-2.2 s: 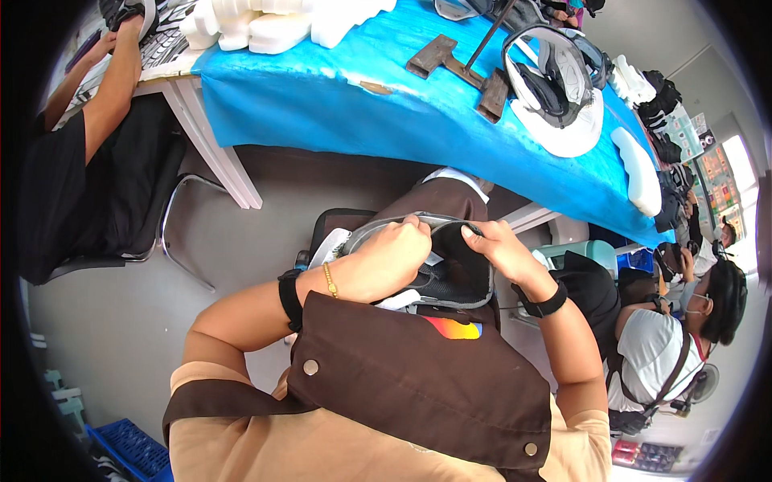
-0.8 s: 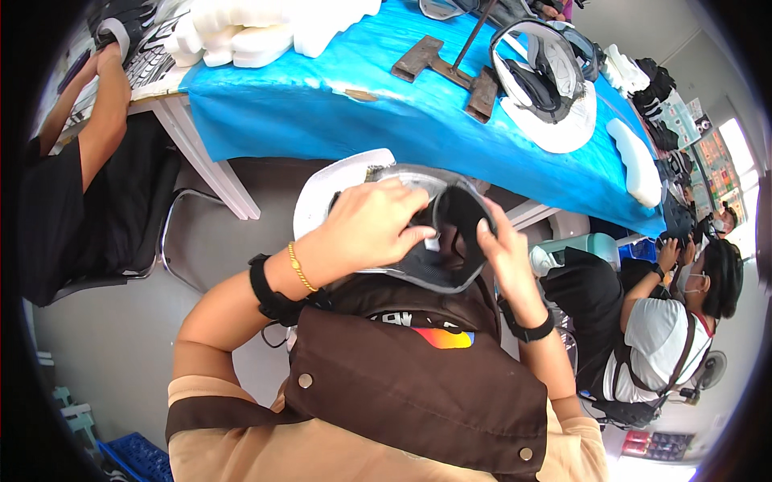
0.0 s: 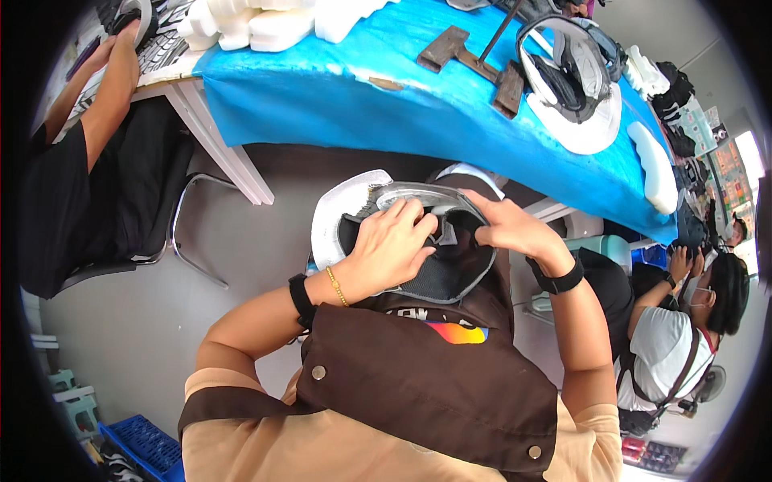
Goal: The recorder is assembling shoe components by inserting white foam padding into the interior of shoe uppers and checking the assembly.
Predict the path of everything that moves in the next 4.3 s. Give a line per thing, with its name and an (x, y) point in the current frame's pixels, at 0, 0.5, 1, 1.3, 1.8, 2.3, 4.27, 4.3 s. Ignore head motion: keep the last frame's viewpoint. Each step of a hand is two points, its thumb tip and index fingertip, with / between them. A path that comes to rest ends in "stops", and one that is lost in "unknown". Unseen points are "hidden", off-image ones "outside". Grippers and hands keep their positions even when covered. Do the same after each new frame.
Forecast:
dark gray shoe upper with white toe edge: (416, 243) (415, 263) (413, 260) (416, 250) (414, 256) (408, 254) (406, 221) (406, 221)
left hand: (424, 248)/(430, 234) (397, 242)/(406, 236) (408, 227)/(399, 224) (420, 206)/(410, 205) (423, 244)/(411, 223) (394, 237)/(384, 234) (426, 228)/(428, 219) (426, 229)/(429, 220)
right hand: (480, 240)/(455, 190) (495, 258)/(455, 218) (488, 258)/(445, 229) (456, 251)/(464, 244) (447, 224)/(476, 233) (446, 221)/(472, 230) (479, 200)/(502, 226) (479, 202)/(501, 225)

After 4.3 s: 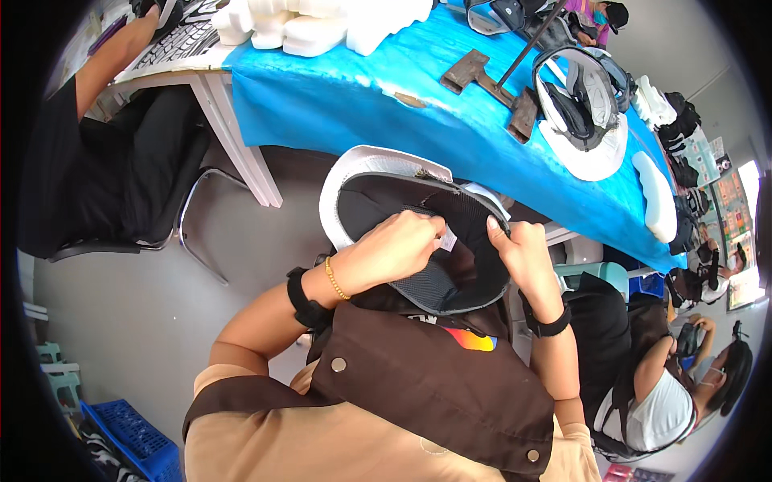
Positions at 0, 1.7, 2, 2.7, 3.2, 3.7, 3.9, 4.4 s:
dark gray shoe upper with white toe edge: (420, 233) (477, 250) (448, 263) (447, 271) (442, 270) (447, 263) (456, 238) (443, 253)
left hand: (438, 242)/(441, 233) (447, 316)/(466, 276) (431, 328)/(424, 306) (419, 331)/(421, 319) (415, 334)/(421, 323) (421, 332)/(434, 324) (418, 323)/(428, 324) (405, 325)/(411, 323)
right hand: (490, 219)/(508, 244) (483, 313)/(487, 304) (459, 336)/(477, 322) (463, 345)/(481, 347) (453, 347)/(469, 343) (466, 342)/(461, 332) (461, 338)/(452, 320) (463, 339)/(464, 333)

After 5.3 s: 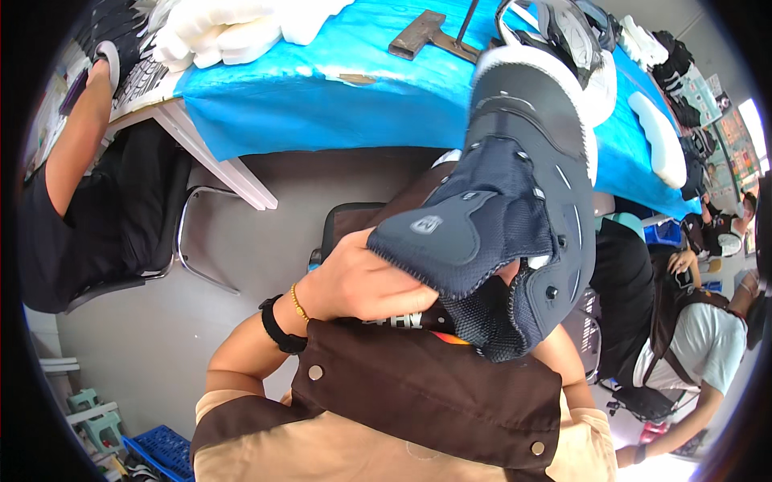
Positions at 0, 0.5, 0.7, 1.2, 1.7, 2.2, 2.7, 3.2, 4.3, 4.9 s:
dark gray shoe upper with white toe edge: (513, 211) (520, 200) (519, 211) (531, 211) (500, 247) (474, 250) (500, 250) (503, 250) (402, 114) (393, 129)
left hand: (416, 278)/(429, 284) (419, 215)/(388, 191) (432, 228)/(429, 213) (454, 197)/(442, 179) (438, 235)/(432, 231) (411, 281)/(419, 252) (413, 286)/(423, 254) (419, 271)/(427, 261) (381, 211)/(390, 199) (364, 184)/(421, 203)
right hand: (481, 216)/(458, 213) (503, 227)/(478, 213) (514, 227)/(491, 208) (520, 249)/(493, 221) (466, 309)/(420, 300) (468, 287)/(426, 276) (496, 280)/(465, 263) (509, 271)/(483, 253) (440, 198)/(427, 216) (468, 193)/(442, 223)

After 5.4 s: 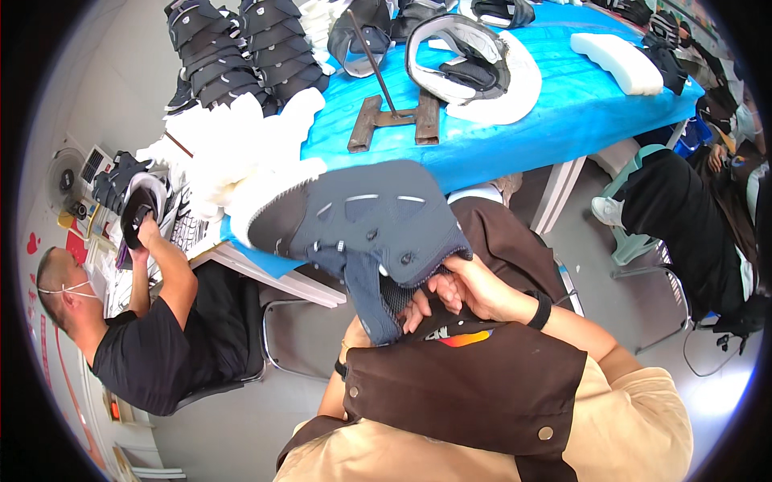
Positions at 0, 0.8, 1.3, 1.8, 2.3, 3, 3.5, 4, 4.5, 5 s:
dark gray shoe upper with white toe edge: (362, 229) (400, 248) (407, 267) (414, 258) (425, 258) (426, 261) (427, 261) (426, 267) (429, 269) (429, 275)
left hand: (371, 294)/(416, 284) (405, 244)/(403, 231) (429, 222)/(443, 232) (438, 229)/(442, 232) (429, 245)/(420, 239) (423, 249)/(419, 245) (445, 268)/(438, 238) (448, 270)/(442, 253) (450, 273)/(440, 260) (452, 294)/(441, 283)
right hand: (435, 251)/(434, 281) (459, 238)/(458, 207) (468, 224)/(449, 228) (467, 241)/(460, 226) (489, 238)/(473, 236) (487, 236)/(469, 241) (489, 235)/(470, 234) (483, 249)/(475, 231) (487, 245)/(481, 241) (490, 253)/(493, 256)

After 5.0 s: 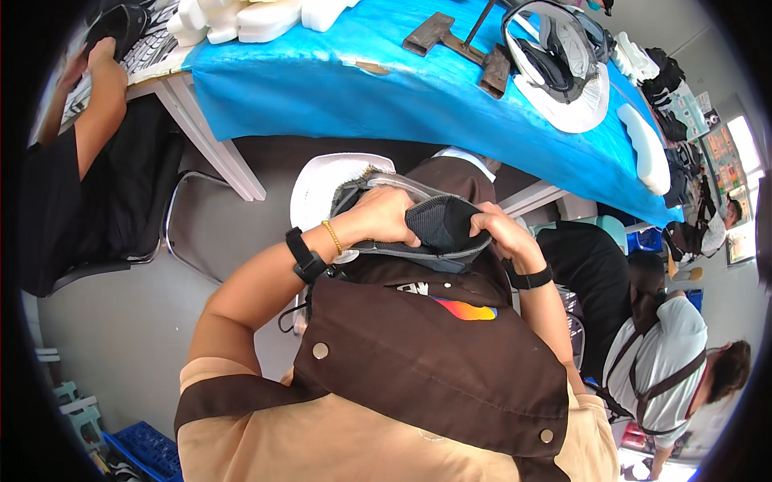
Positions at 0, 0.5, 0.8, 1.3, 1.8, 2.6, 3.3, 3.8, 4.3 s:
dark gray shoe upper with white toe edge: (398, 214) (397, 216) (398, 215) (394, 227) (396, 227) (417, 228) (416, 227) (407, 234) (402, 234)
left hand: (414, 246)/(405, 229) (415, 228)/(398, 217) (415, 231)/(405, 217) (405, 219)/(403, 212) (420, 246)/(413, 221) (401, 252)/(409, 234) (422, 223)/(422, 231) (425, 216)/(425, 218) (418, 227)/(431, 216)
right hand: (471, 225)/(469, 229) (470, 228)/(470, 232) (470, 226)/(469, 230) (473, 240)/(472, 238) (472, 233)/(469, 231) (506, 243)/(493, 210) (493, 227)/(493, 228) (485, 231)/(475, 214) (479, 229)/(469, 213)

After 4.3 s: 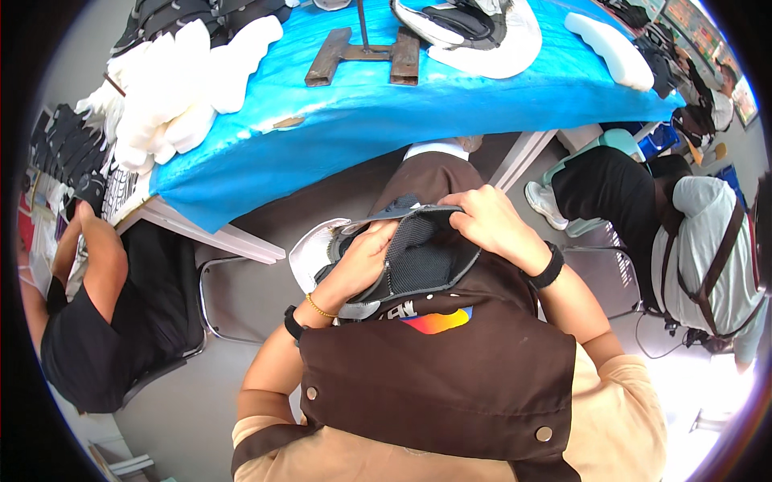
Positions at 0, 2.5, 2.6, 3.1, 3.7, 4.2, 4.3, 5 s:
dark gray shoe upper with white toe edge: (388, 253) (393, 252) (392, 253) (391, 248) (388, 253) (366, 238) stops
left hand: (401, 239)/(411, 223) (414, 243)/(409, 227) (412, 242)/(408, 222) (406, 243)/(401, 220) (369, 249)/(372, 238) (360, 200)/(353, 201) (360, 198)/(349, 201) (344, 201)/(327, 197)
right hand: (458, 218)/(445, 205) (456, 210)/(451, 208) (460, 212)/(457, 212) (460, 214)/(467, 213) (446, 224)/(466, 220) (442, 235)/(464, 231) (451, 241)/(460, 231) (464, 244)/(411, 191)

